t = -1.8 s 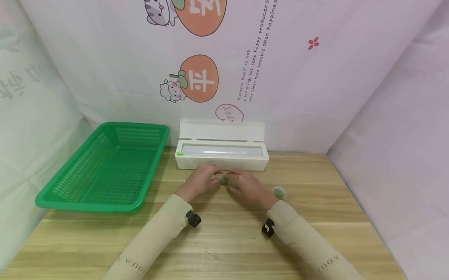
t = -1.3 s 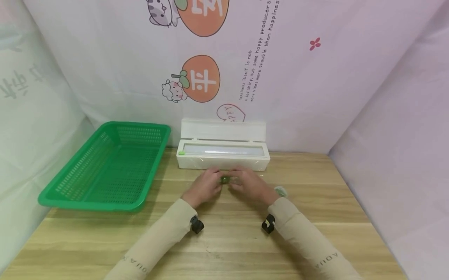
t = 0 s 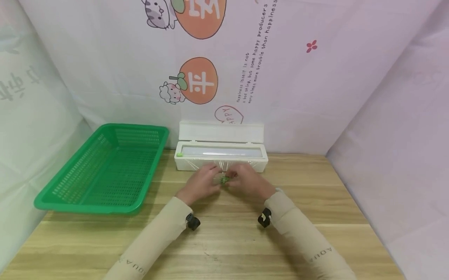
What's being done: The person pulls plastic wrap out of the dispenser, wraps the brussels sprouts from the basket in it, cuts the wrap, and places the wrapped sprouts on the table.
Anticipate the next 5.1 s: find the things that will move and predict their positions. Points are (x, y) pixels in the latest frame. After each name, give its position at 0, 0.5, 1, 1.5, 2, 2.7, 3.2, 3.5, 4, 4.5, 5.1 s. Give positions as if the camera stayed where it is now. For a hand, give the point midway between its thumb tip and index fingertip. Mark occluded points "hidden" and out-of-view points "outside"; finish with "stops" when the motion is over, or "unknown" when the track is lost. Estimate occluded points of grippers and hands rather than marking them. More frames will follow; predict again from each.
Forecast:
brussels sprout in plastic wrap: (224, 179) (225, 179) (224, 177) (224, 174) (224, 172) (224, 168) (225, 166) stops
left hand: (225, 180) (229, 179) (231, 180) (231, 178) (228, 174) (230, 172) (229, 169) (229, 168) (229, 166) stops
right hand: (229, 183) (231, 180) (232, 177) (229, 177) (230, 174) (230, 171) (230, 170) stops

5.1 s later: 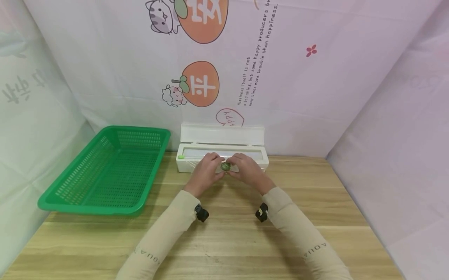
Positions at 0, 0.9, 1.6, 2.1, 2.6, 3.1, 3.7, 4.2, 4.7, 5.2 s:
brussels sprout in plastic wrap: (225, 166) (226, 167) (227, 165) (227, 165) (226, 170) (225, 173) (225, 176) stops
left hand: (229, 166) (217, 169) (231, 165) (231, 166) (230, 171) (229, 173) (227, 180) (217, 166) (193, 156) (191, 153)
right hand: (231, 168) (231, 168) (232, 167) (232, 167) (231, 173) (229, 173) (229, 178) (231, 174) (222, 170) (205, 161)

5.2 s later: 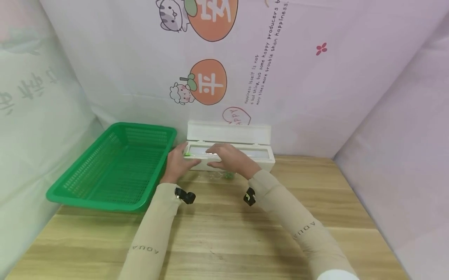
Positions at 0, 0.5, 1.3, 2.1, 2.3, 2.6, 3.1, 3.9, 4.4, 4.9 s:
small green slide cutter: (187, 154) (187, 154) (187, 154) (188, 153) (187, 153) (187, 153) (188, 154) (192, 154) (206, 155) (234, 157)
right hand: (211, 159) (200, 154) (190, 153) (193, 155) (193, 154) (193, 154) (195, 155) (199, 155) (212, 156) (240, 158)

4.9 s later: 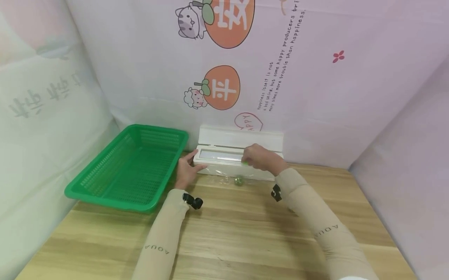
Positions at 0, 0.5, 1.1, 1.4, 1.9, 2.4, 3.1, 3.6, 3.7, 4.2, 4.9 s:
small green slide cutter: (244, 163) (277, 166) (282, 165) stops
left hand: (206, 157) (206, 157) (205, 157) (206, 157) (206, 157) (205, 156) (205, 160) (236, 179) (238, 181) (243, 178) (244, 188)
right hand: (250, 164) (280, 167) (287, 167) (288, 167) (275, 167) (246, 183) (244, 184) (245, 183) (245, 183) (243, 179) (244, 189)

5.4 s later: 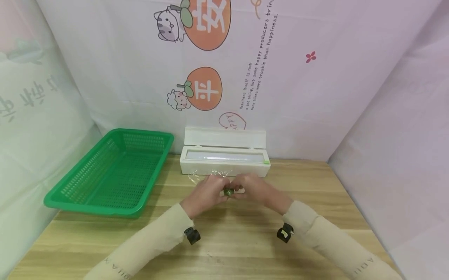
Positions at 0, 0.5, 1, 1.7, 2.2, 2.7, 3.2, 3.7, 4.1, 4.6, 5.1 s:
brussels sprout in plastic wrap: (229, 191) (227, 217) (228, 216) (227, 210) (228, 207) (229, 204) (230, 200) (230, 197) (230, 195) (230, 190) (229, 194)
left hand: (233, 195) (230, 219) (230, 218) (231, 211) (232, 210) (232, 202) (233, 203) (233, 196) (233, 196) (233, 192) (233, 197)
right hand: (233, 194) (233, 219) (232, 216) (232, 212) (235, 207) (234, 207) (235, 202) (234, 200) (234, 196) (235, 191) (233, 197)

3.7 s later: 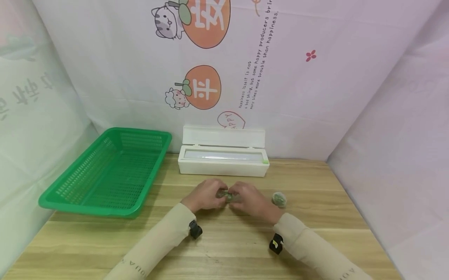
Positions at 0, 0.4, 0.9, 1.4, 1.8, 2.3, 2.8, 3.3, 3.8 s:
brussels sprout in plastic wrap: (229, 197) (228, 195) (228, 190) (228, 194) (224, 196) (212, 191) (209, 190) (207, 190) (210, 184)
left hand: (231, 196) (232, 196) (232, 191) (232, 197) (230, 198) (218, 194) (215, 193) (214, 194) (216, 186)
right hand: (233, 200) (233, 196) (234, 191) (232, 197) (231, 199) (251, 180) (247, 188) (248, 186) (245, 185)

